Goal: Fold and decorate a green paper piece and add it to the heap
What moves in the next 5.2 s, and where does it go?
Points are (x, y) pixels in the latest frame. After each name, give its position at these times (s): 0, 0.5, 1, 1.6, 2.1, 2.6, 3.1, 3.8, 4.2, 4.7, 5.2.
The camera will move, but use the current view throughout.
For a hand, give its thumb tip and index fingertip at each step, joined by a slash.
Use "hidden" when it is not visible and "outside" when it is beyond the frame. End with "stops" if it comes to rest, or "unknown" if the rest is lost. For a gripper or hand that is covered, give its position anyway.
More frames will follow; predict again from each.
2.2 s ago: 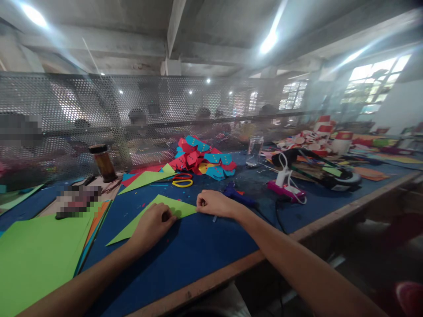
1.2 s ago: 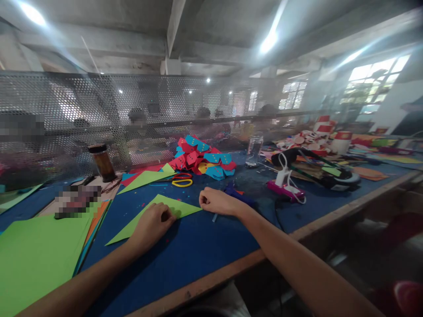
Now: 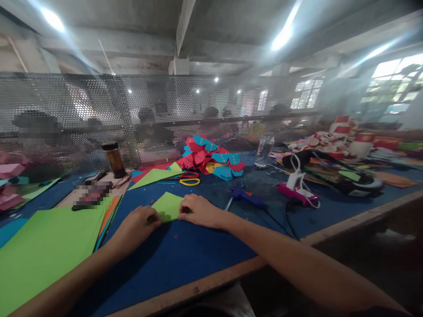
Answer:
left hand: (159, 221)/(158, 225) (153, 222)/(149, 226) (144, 225)/(140, 229) (136, 228)/(132, 233) (130, 230)/(127, 233) (124, 229)/(120, 233) (125, 229)/(120, 232) (126, 232)/(126, 226) (148, 226)/(145, 227) (152, 221)/(145, 226) (153, 220)/(148, 225)
right hand: (178, 218)/(182, 215) (178, 216)/(183, 214) (179, 216)/(183, 215) (179, 216)/(183, 215) (178, 216)/(183, 215) (179, 216)/(183, 215) (178, 216)/(183, 215) (179, 216)/(183, 214) (179, 216)/(183, 215) (173, 218)/(178, 216) (164, 219)/(169, 218)

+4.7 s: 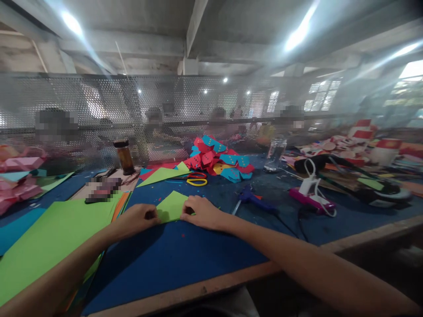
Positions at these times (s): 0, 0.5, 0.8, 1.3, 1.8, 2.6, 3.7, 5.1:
left hand: (160, 219)/(153, 223) (161, 218)/(155, 222) (167, 216)/(158, 221) (165, 216)/(160, 220) (165, 217)/(160, 221) stops
right hand: (180, 217)/(185, 215) (171, 218)/(176, 217) (172, 218)/(176, 217) (174, 218)/(176, 217) (176, 217)/(178, 217) (181, 217)/(183, 216) (196, 215)/(197, 214) (198, 216)/(198, 215)

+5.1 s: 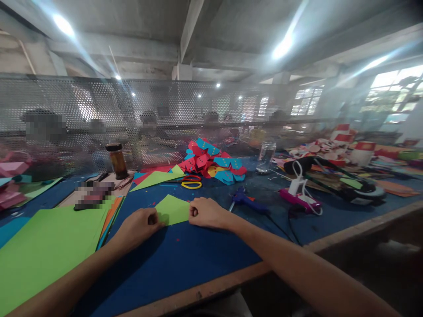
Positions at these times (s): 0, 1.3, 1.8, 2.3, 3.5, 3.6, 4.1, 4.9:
left hand: (163, 221)/(155, 227) (164, 222)/(156, 227) (164, 221)/(155, 227) (164, 222)/(155, 227) (162, 221)/(156, 225) (160, 221)/(157, 226) (158, 222)/(156, 226) (153, 224)/(147, 228)
right hand: (193, 219)/(193, 218) (201, 218)/(201, 217) (206, 217)/(206, 217) (210, 215)/(210, 216) (174, 219)/(175, 219) (169, 220)/(171, 219) stops

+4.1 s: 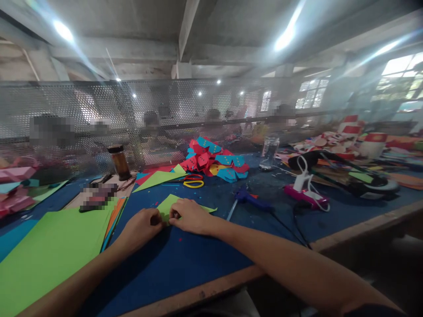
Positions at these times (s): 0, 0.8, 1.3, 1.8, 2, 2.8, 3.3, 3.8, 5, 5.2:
left hand: (161, 222)/(159, 226) (156, 225)/(150, 228) (153, 225)/(148, 229) (146, 228)/(142, 231) (143, 229)/(139, 231) (140, 229)/(136, 232) (136, 230)/(131, 233) (128, 234)/(123, 234) (151, 224)/(155, 227) (152, 223)/(156, 226)

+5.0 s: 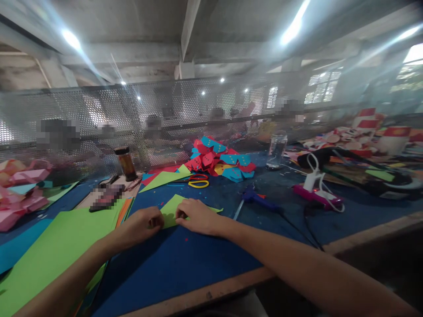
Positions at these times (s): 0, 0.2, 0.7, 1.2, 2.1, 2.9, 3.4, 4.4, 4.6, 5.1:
left hand: (157, 224)/(161, 227) (159, 224)/(162, 226) (162, 225)/(164, 227) (162, 226)/(166, 225) (162, 224)/(165, 228) (163, 225)/(161, 227) (155, 227)/(154, 230) (145, 229)/(144, 232) (142, 231)/(140, 234) (141, 232)/(139, 233)

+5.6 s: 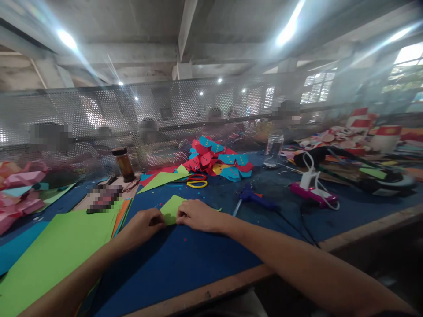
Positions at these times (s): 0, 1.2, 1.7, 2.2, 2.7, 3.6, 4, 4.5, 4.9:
right hand: (178, 221)/(180, 221) (195, 218)/(195, 218) (202, 216)/(201, 215) (208, 214)/(207, 214) (209, 213)/(208, 213) (212, 212)/(211, 212) (203, 216)/(204, 214) (180, 220)/(183, 218) (180, 221)/(183, 218)

